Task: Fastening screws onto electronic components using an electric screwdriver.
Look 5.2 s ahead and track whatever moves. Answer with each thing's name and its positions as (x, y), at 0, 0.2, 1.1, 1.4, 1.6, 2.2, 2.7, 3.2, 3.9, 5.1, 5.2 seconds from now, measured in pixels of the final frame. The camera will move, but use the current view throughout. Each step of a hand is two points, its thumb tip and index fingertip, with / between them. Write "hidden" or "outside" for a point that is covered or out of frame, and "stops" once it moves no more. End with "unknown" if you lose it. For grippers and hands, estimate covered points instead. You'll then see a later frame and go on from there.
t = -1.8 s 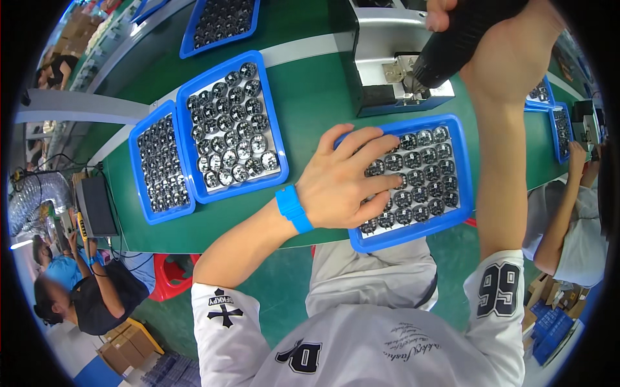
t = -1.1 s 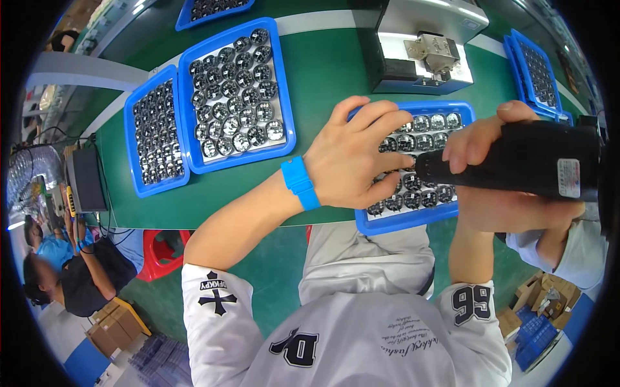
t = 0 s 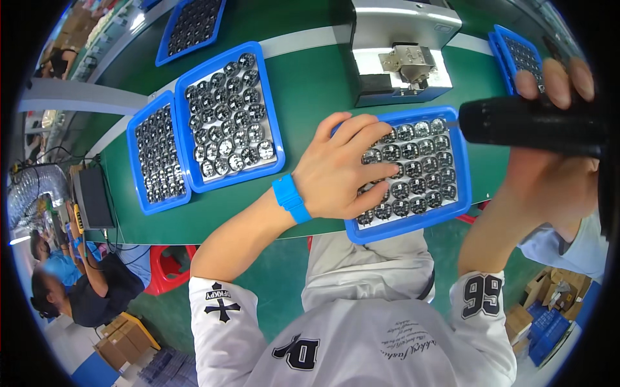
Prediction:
black electric screwdriver: (538, 124) (523, 64) (458, 14) (476, 33) (526, 160) (499, 187) (490, 186) (536, 112) (510, 101) (484, 218) (482, 215)
left hand: (380, 188)/(390, 173) (382, 188)/(389, 173) (382, 196)/(393, 176) (382, 198)/(392, 178) (380, 211)/(391, 192) (390, 214)/(394, 195) (390, 212)/(395, 193) (386, 212)/(395, 193) (386, 207)/(401, 191) (369, 200)/(395, 189) (368, 201)/(394, 189)

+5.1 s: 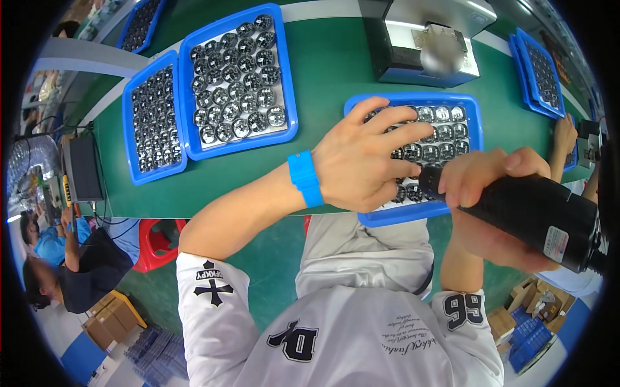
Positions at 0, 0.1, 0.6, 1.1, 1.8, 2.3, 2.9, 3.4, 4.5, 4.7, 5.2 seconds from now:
black electric screwdriver: (513, 207) (512, 204) (510, 201) (502, 217) (526, 9) (554, 131) (521, 224) (511, 219) (511, 16) (514, 28) (519, 237)
left hand: (381, 182)/(409, 172) (380, 182)/(408, 172) (382, 182)/(409, 172) (385, 180)/(410, 170) (386, 185)/(412, 170) (381, 191)/(410, 175) (383, 206)/(408, 189) (383, 205)/(411, 190) (382, 203)/(412, 189) (381, 205)/(412, 189) (377, 197)/(411, 186)
right hand: (543, 294)/(516, 148) (542, 294)/(514, 146) (539, 296)/(507, 148) (489, 240)/(487, 175) unknown

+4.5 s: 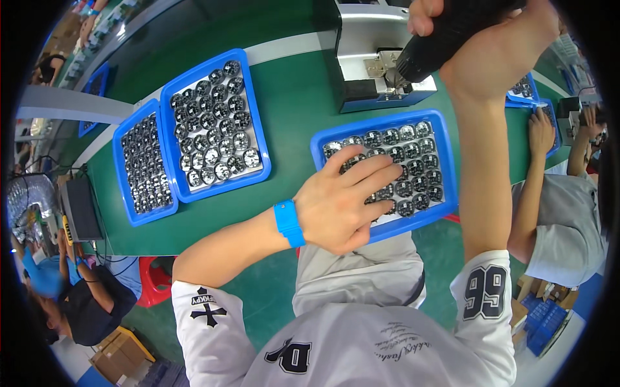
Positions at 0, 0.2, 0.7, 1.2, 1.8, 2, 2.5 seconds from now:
black electric screwdriver: (453, 24) (457, 37) (483, 239) (470, 236) (463, 241) (499, 247) (518, 226)
left hand: (358, 224)/(385, 206) (357, 225)/(385, 206) (352, 218)/(384, 204) (357, 219)/(382, 207) (358, 217)/(387, 204) (362, 217)/(388, 205) (345, 200)/(369, 183)

